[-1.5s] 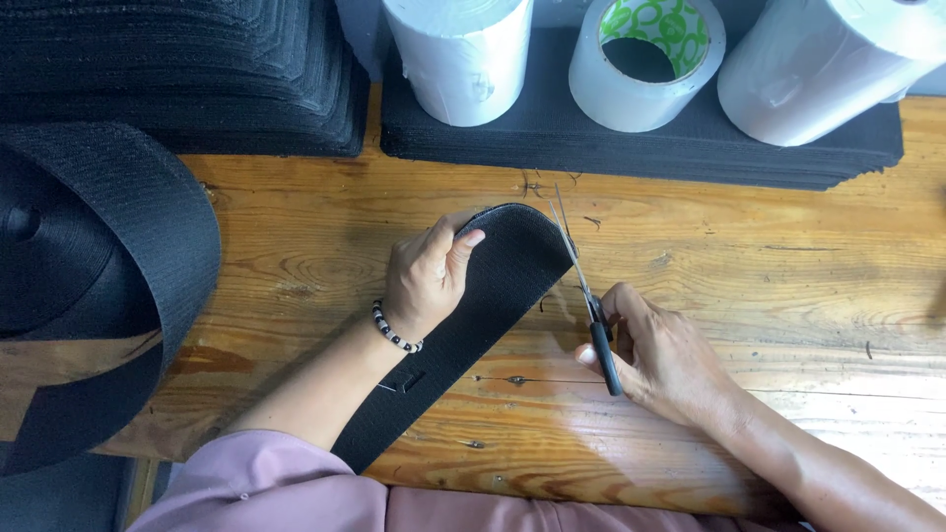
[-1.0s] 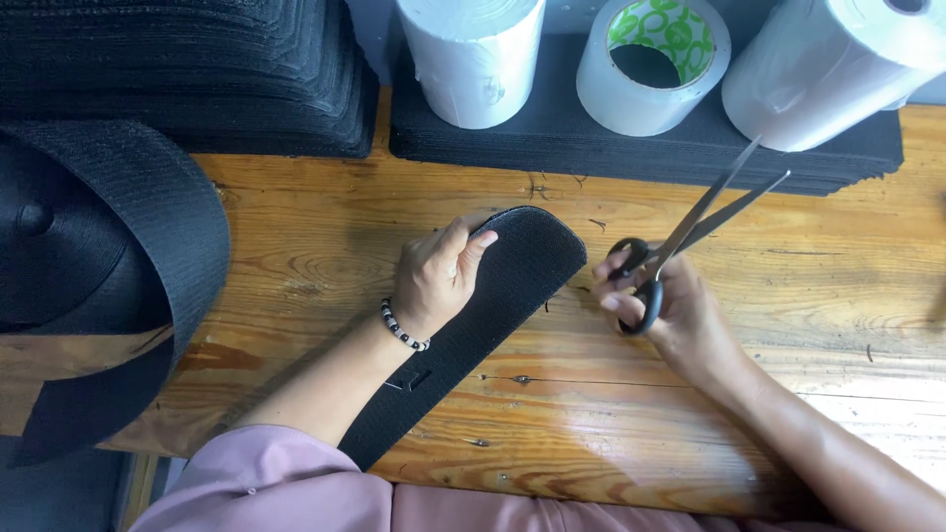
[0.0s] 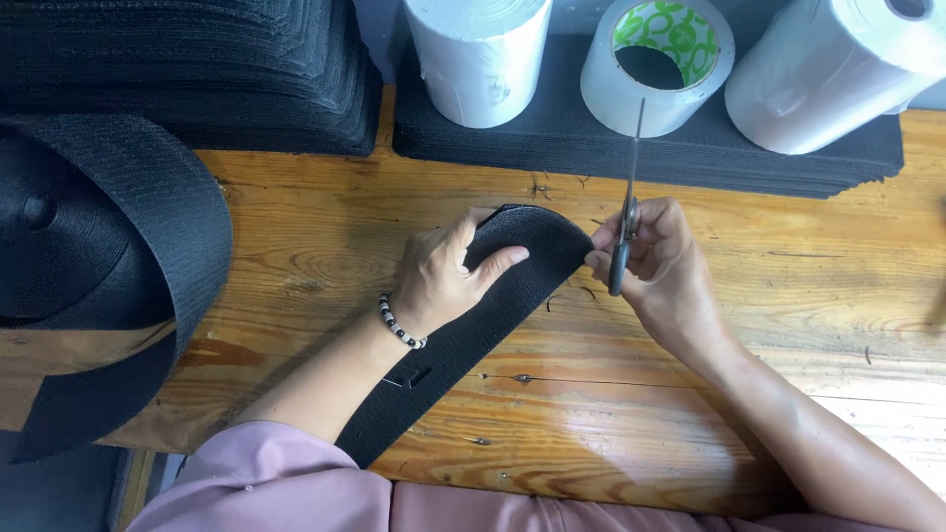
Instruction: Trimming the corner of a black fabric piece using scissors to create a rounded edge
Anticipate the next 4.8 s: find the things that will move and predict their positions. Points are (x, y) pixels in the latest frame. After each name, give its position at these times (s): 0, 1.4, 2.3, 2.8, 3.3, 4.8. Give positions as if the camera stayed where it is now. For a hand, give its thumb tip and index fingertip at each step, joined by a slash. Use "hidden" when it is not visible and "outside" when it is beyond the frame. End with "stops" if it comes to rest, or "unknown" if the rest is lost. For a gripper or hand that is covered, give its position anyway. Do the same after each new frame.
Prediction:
black-handled scissors: (628, 207) (603, 303) (600, 298) stops
left hand: (518, 246)/(498, 223) (509, 249)/(474, 220) (501, 244)/(481, 227) (496, 243)/(482, 228) (493, 238)/(482, 224) (487, 239)/(476, 229)
right hand: (585, 255)/(617, 226) (597, 350)/(603, 339) (588, 342)/(597, 332) (589, 344)/(603, 328) stops

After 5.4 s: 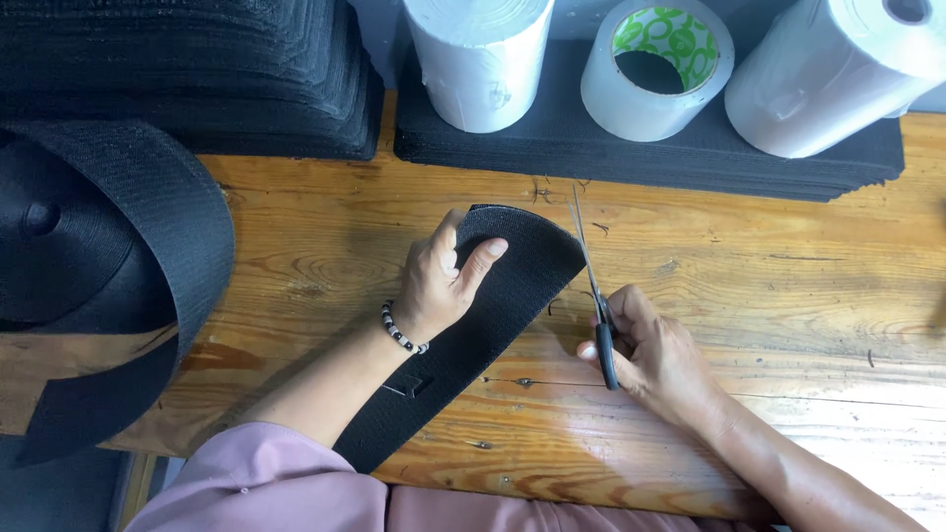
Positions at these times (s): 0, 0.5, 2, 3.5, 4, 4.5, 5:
black-handled scissors: (597, 299) (596, 298) (599, 293) (608, 204) (608, 295) (587, 299) (597, 289)
black fabric strip: (461, 338) (462, 338) (463, 335) (448, 333) stops
right hand: (582, 348)/(602, 326) (583, 350)/(604, 327) (576, 350)/(597, 315) (566, 250)/(597, 225) (603, 346)/(607, 326) (573, 346)/(587, 327) (579, 337)/(589, 317)

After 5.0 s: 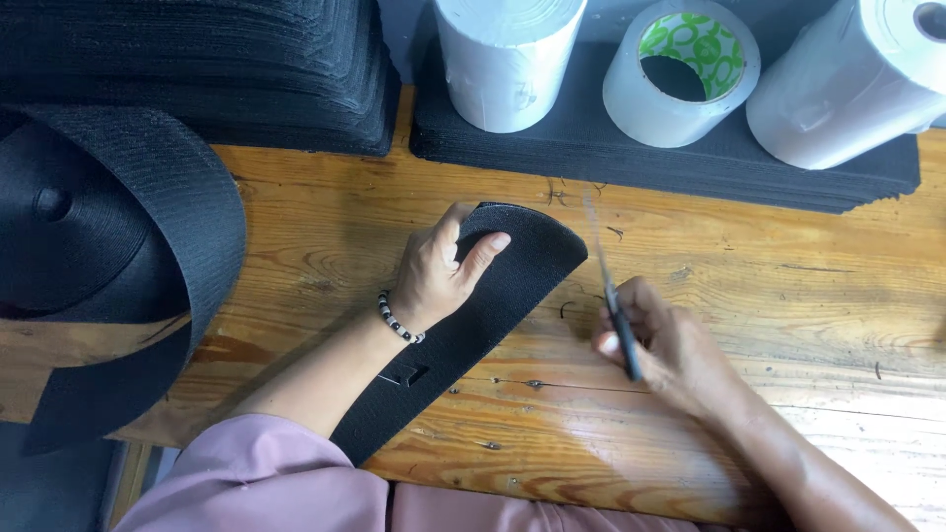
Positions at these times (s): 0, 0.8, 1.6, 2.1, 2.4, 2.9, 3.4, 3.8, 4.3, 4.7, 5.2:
black-handled scissors: (610, 293) (608, 215) (610, 260) (621, 261) (615, 269) (607, 285) stops
black fabric strip: (458, 330) (463, 332) (426, 364) (423, 369) (427, 378) stops
left hand: (498, 235)/(483, 230) (505, 232)/(494, 245) (529, 244)/(510, 249) (529, 256)/(489, 274) (541, 276)/(506, 287) (539, 281)/(532, 271) (540, 283)/(539, 266) (544, 289)/(543, 278) (547, 290)/(545, 281) (546, 289)/(549, 272) (546, 287)/(548, 273)
right hand: (592, 340)/(601, 320) (580, 255)/(606, 229) (582, 296)/(608, 275) (616, 310)/(622, 297) (633, 329)/(629, 289) (620, 350)/(638, 296) (618, 347)/(631, 300) (612, 343)/(628, 298) (619, 336)/(642, 301) (611, 345)/(645, 305) (613, 348)/(652, 308)

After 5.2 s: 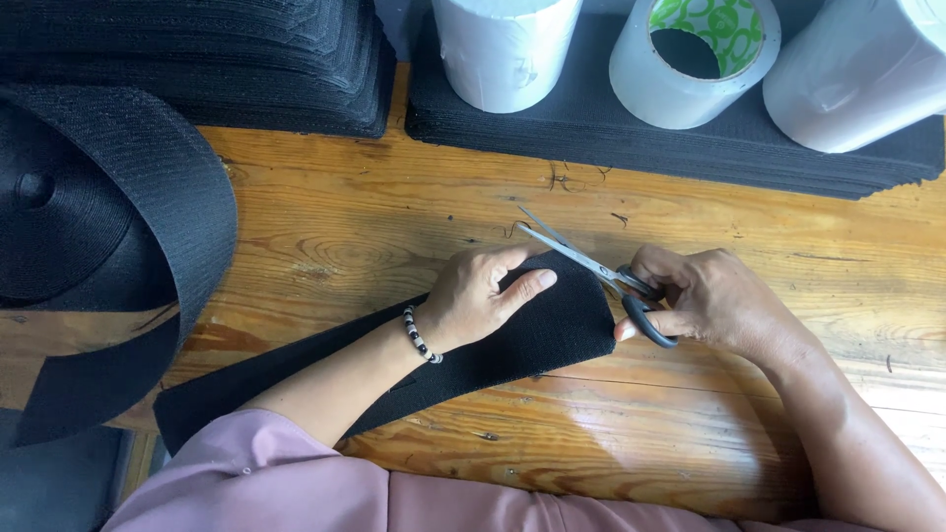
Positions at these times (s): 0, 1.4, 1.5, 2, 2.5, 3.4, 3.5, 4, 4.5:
black-handled scissors: (606, 273) (620, 276) (618, 276) (615, 276) (613, 280) (609, 278) (609, 277) (637, 237) (631, 230)
left hand: (549, 277)/(551, 261) (550, 278)/(534, 284) (548, 278)/(541, 280) (550, 279)/(567, 266) (549, 282)/(564, 269) (548, 282)/(565, 271) (547, 283)/(565, 270) (552, 274)/(557, 264) (553, 258)/(553, 262)
right hand: (617, 338)/(658, 297) (646, 341)/(651, 296) (641, 343)/(651, 293) (636, 340)/(646, 275) (635, 345)/(645, 282) (645, 317)/(656, 281) (641, 318)/(652, 276) (628, 299)/(639, 268) (585, 285)/(592, 268)

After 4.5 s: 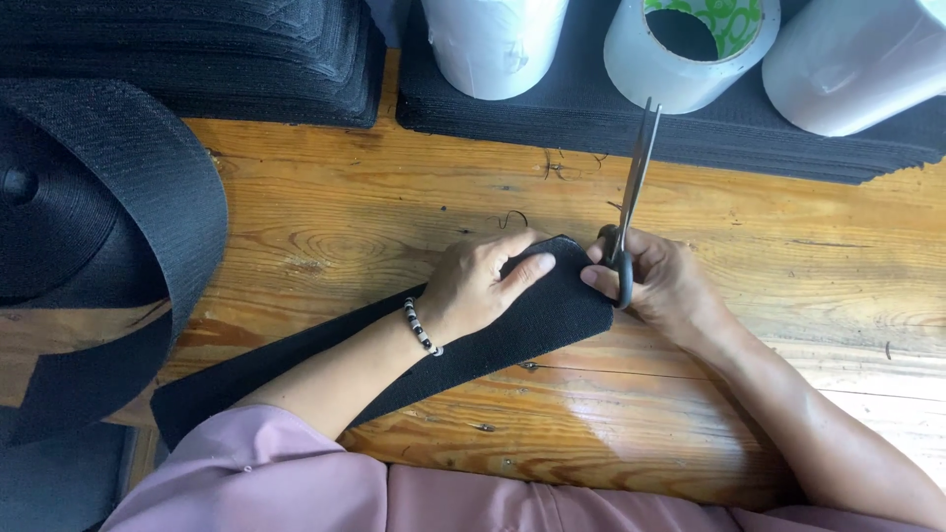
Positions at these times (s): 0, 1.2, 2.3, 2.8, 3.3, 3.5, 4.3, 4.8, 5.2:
black-handled scissors: (625, 219) (617, 242) (609, 271) stops
right hand: (580, 274)/(587, 257) (605, 290)/(610, 287) (626, 338)/(648, 302) (626, 338)/(652, 307) (620, 330)/(667, 295) (622, 325)/(668, 294) (634, 308)/(656, 292) (645, 301)/(661, 292) (640, 290)/(650, 286)

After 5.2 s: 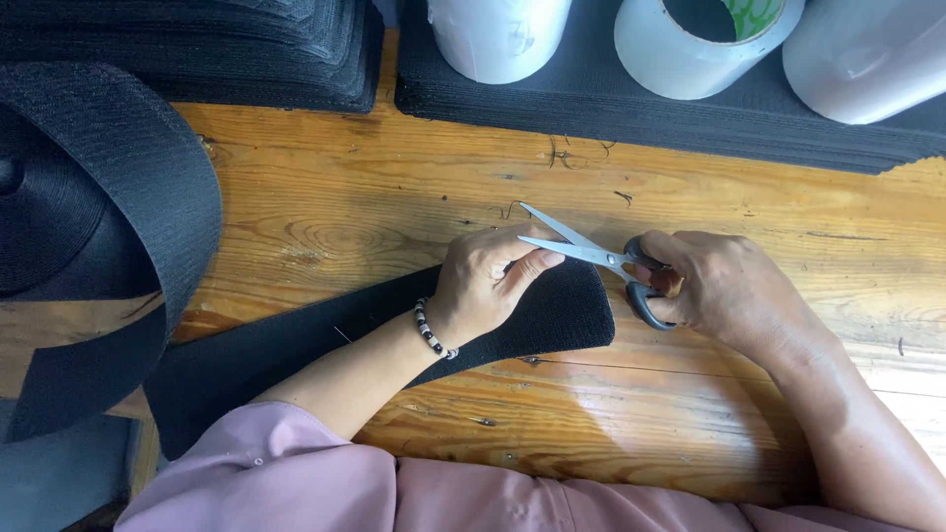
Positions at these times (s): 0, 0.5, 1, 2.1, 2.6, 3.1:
black-handled scissors: (610, 259) (658, 227) (628, 264) (627, 262) (628, 257) (623, 255)
right hand: (647, 283)/(657, 279) (657, 279)/(687, 261) (667, 295)/(680, 285) (660, 287)/(692, 283) (666, 276)/(693, 275) (666, 275)/(687, 274)

